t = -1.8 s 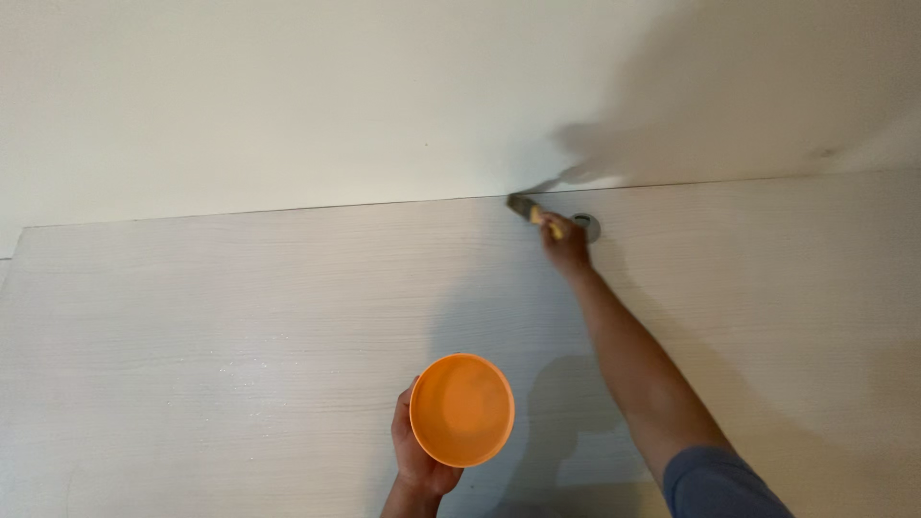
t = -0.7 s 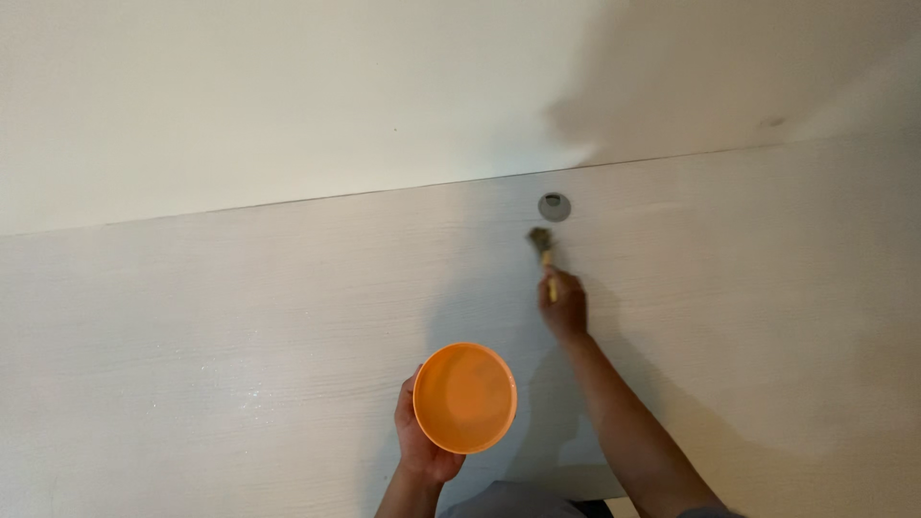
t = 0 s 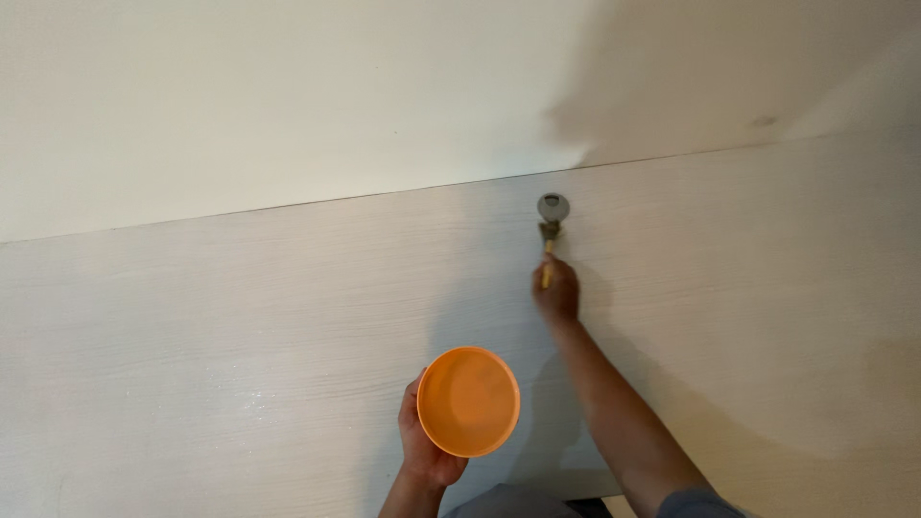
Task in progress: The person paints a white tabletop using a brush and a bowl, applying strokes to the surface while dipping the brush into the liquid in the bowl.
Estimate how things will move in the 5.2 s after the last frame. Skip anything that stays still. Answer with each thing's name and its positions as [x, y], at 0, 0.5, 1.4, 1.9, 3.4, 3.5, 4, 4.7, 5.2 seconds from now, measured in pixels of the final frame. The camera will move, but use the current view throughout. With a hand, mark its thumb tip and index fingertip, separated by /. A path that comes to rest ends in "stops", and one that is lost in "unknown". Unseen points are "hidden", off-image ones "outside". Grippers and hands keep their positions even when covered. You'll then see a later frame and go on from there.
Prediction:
orange plastic bowl: [468, 401] [445, 406] [435, 416] [437, 426] [437, 430] [438, 429] [443, 430] stops
yellow-handled paintbrush: [548, 248] [499, 235] [507, 234] [511, 243] [459, 264] [477, 261] [570, 249] [498, 261] [578, 250]
left hand: [423, 374]/[457, 365] [400, 383]/[431, 372] [387, 397]/[416, 384] [390, 407]/[421, 392] [390, 408]/[419, 395] [389, 412]/[419, 397] [397, 409]/[428, 395] [399, 407]/[429, 393] [401, 409]/[436, 395]
right hand: [541, 265]/[547, 254] [503, 248]/[502, 238] [511, 247]/[511, 236] [509, 258]/[512, 246] [463, 285]/[464, 270] [480, 281]/[481, 266] [567, 262]/[572, 250] [500, 278]/[500, 266] [570, 267]/[579, 254]

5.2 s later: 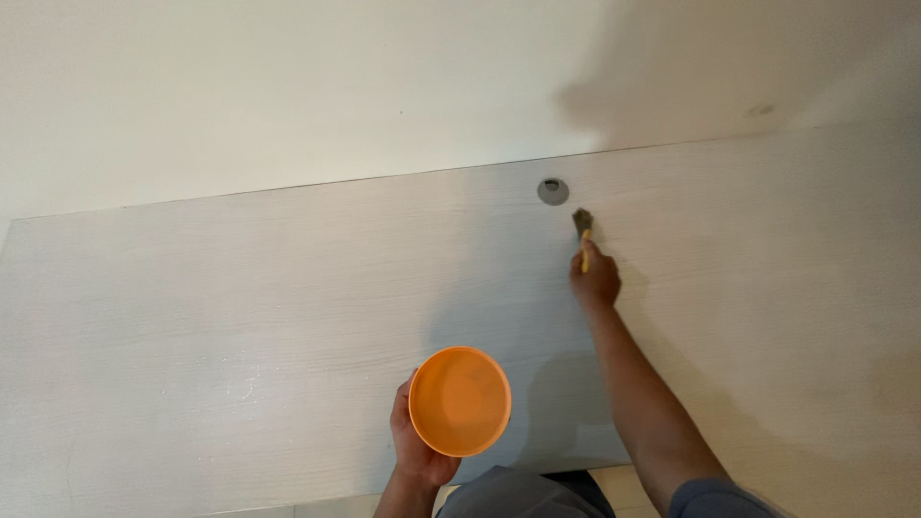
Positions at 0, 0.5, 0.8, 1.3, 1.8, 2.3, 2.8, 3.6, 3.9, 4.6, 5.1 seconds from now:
orange plastic bowl: [459, 401] [456, 411] [456, 417] [457, 423] [456, 425] [454, 429] [457, 439] [459, 479] [456, 501] [452, 513] [455, 515]
yellow-handled paintbrush: [586, 237] [478, 258] [560, 250] [522, 257] [522, 263] [528, 268] [496, 277] [478, 297] [513, 298] [488, 307] [558, 305]
left hand: [414, 378]/[448, 366] [411, 388]/[445, 375] [410, 393]/[442, 384] [412, 396]/[447, 386] [410, 401]/[446, 390] [409, 407]/[443, 393] [411, 418]/[445, 404] [409, 453]/[445, 436] [406, 478]/[440, 461] [402, 491]/[439, 472] [403, 491]/[439, 477]
right hand: [578, 253]/[587, 241] [484, 277]/[482, 263] [560, 266]/[563, 253] [517, 277]/[520, 260] [524, 280]/[528, 266] [521, 290]/[528, 274] [500, 298]/[502, 282] [481, 318]/[481, 301] [515, 314]/[518, 300] [489, 329]/[490, 311] [559, 323]/[562, 309]

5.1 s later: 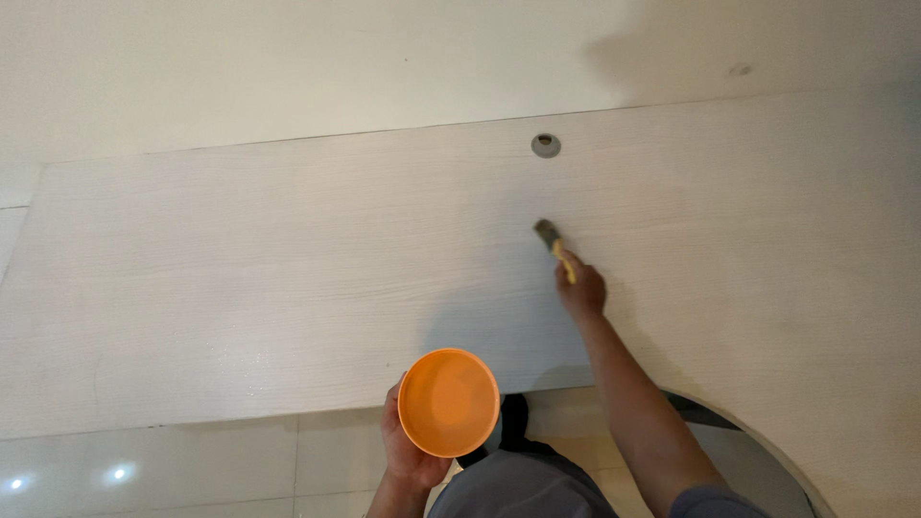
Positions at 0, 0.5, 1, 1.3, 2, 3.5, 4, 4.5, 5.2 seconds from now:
orange plastic bowl: [449, 403] [445, 410] [448, 419] [450, 423] [450, 429] [455, 461] [459, 469] [458, 471] [446, 482]
yellow-handled paintbrush: [557, 248] [505, 258] [540, 265] [587, 266] [521, 275] [586, 293] [466, 314] [604, 302] [504, 315]
left hand: [404, 381]/[436, 369] [400, 388]/[436, 374] [401, 396]/[437, 384] [405, 399]/[441, 387] [403, 406]/[441, 391] [409, 438]/[444, 426] [412, 447]/[446, 435] [413, 450]/[445, 440] [401, 460]/[438, 448]
right hand: [557, 264]/[561, 252] [500, 280]/[504, 263] [545, 283]/[548, 268] [581, 284]/[588, 272] [527, 294]/[528, 279] [579, 311]/[586, 297] [475, 335]/[473, 319] [599, 317]/[606, 304] [511, 335]/[510, 316]

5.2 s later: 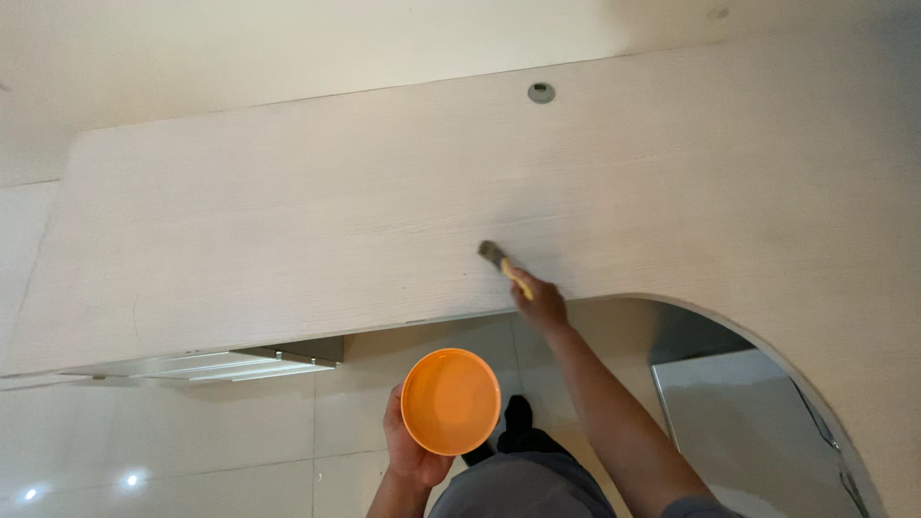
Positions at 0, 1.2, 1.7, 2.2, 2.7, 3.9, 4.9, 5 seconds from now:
orange plastic bowl: [450, 401] [470, 391] [505, 385] [535, 374] [557, 362] [618, 339] [612, 314] [612, 317]
yellow-handled paintbrush: [505, 266] [555, 281] [641, 293] [570, 291] [688, 297] [684, 276] [708, 289] [668, 276]
left hand: [408, 383]/[442, 371] [432, 363]/[468, 360] [470, 352]/[506, 353] [501, 339]/[538, 339] [525, 326]/[558, 328] [587, 301]/[620, 305] [587, 272]/[629, 285] [587, 272]/[628, 284]
right hand: [511, 284]/[511, 267] [557, 300]/[560, 287] [630, 312]/[643, 298] [570, 311]/[573, 296] [676, 312]/[686, 303] [675, 300]/[685, 284] [691, 303]/[708, 295] [652, 295]/[668, 281]

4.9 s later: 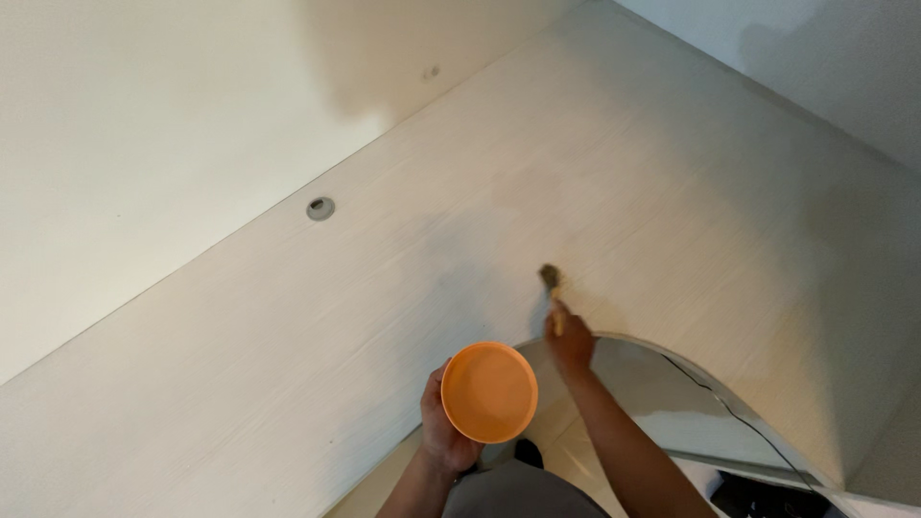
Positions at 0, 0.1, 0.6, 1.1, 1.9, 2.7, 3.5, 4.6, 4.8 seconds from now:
orange plastic bowl: [489, 391] [490, 393] [484, 391] [478, 392] [480, 391] [476, 380] [499, 348] [512, 326] [506, 326]
yellow-handled paintbrush: [554, 295] [520, 303] [521, 294] [537, 284] [577, 270] [501, 284] [486, 280] [500, 256] [504, 257]
left hand: [448, 364]/[489, 356] [448, 363]/[487, 355] [447, 364]/[484, 354] [437, 366]/[475, 356] [440, 363]/[481, 358] [440, 350]/[478, 345] [460, 319]/[503, 313] [474, 299]/[515, 294] [469, 299]/[506, 293]
right hand: [549, 314]/[557, 299] [517, 326]/[522, 307] [528, 314]/[529, 298] [532, 305]/[539, 287] [571, 285]/[576, 274] [509, 301]/[510, 290] [501, 302]/[501, 281] [504, 278]/[506, 262] [509, 273]/[510, 261]

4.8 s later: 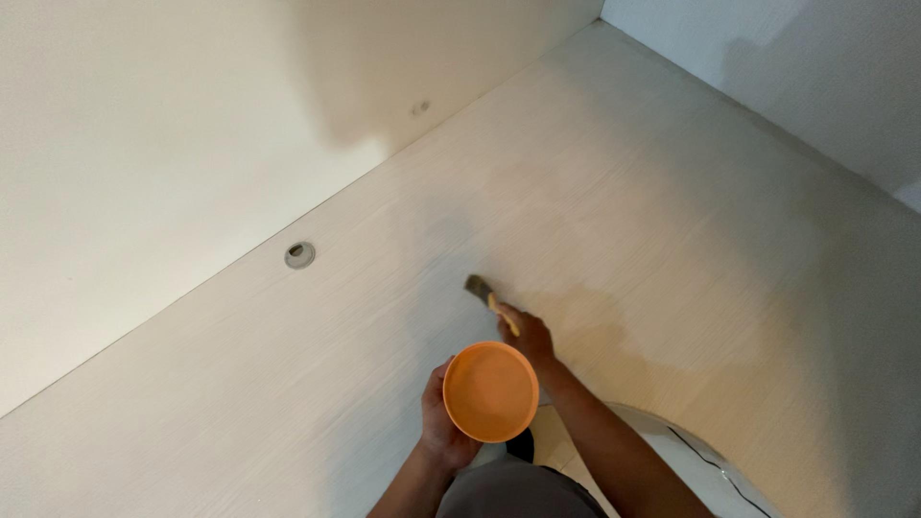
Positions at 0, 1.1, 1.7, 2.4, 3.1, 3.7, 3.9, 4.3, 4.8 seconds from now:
orange plastic bowl: [491, 391] [497, 401] [519, 405] [510, 401] [500, 391] [489, 386] [485, 384] [490, 379] [480, 373]
yellow-handled paintbrush: [492, 301] [486, 287] [571, 255] [504, 270] [475, 289] [548, 258] [549, 257] [449, 292] [545, 254]
left hand: [452, 361]/[490, 355] [464, 365]/[503, 363] [481, 365]/[528, 368] [471, 363]/[515, 360] [461, 356]/[505, 354] [449, 349]/[496, 349] [447, 347]/[491, 346] [452, 343]/[495, 342] [442, 337]/[487, 333]
right hand: [498, 319]/[499, 305] [486, 301]/[490, 289] [570, 265]/[575, 255] [510, 283]/[512, 272] [476, 302]/[478, 295] [549, 268]/[554, 258] [542, 271]/[550, 260] [457, 309]/[455, 298] [545, 269]/[551, 259]

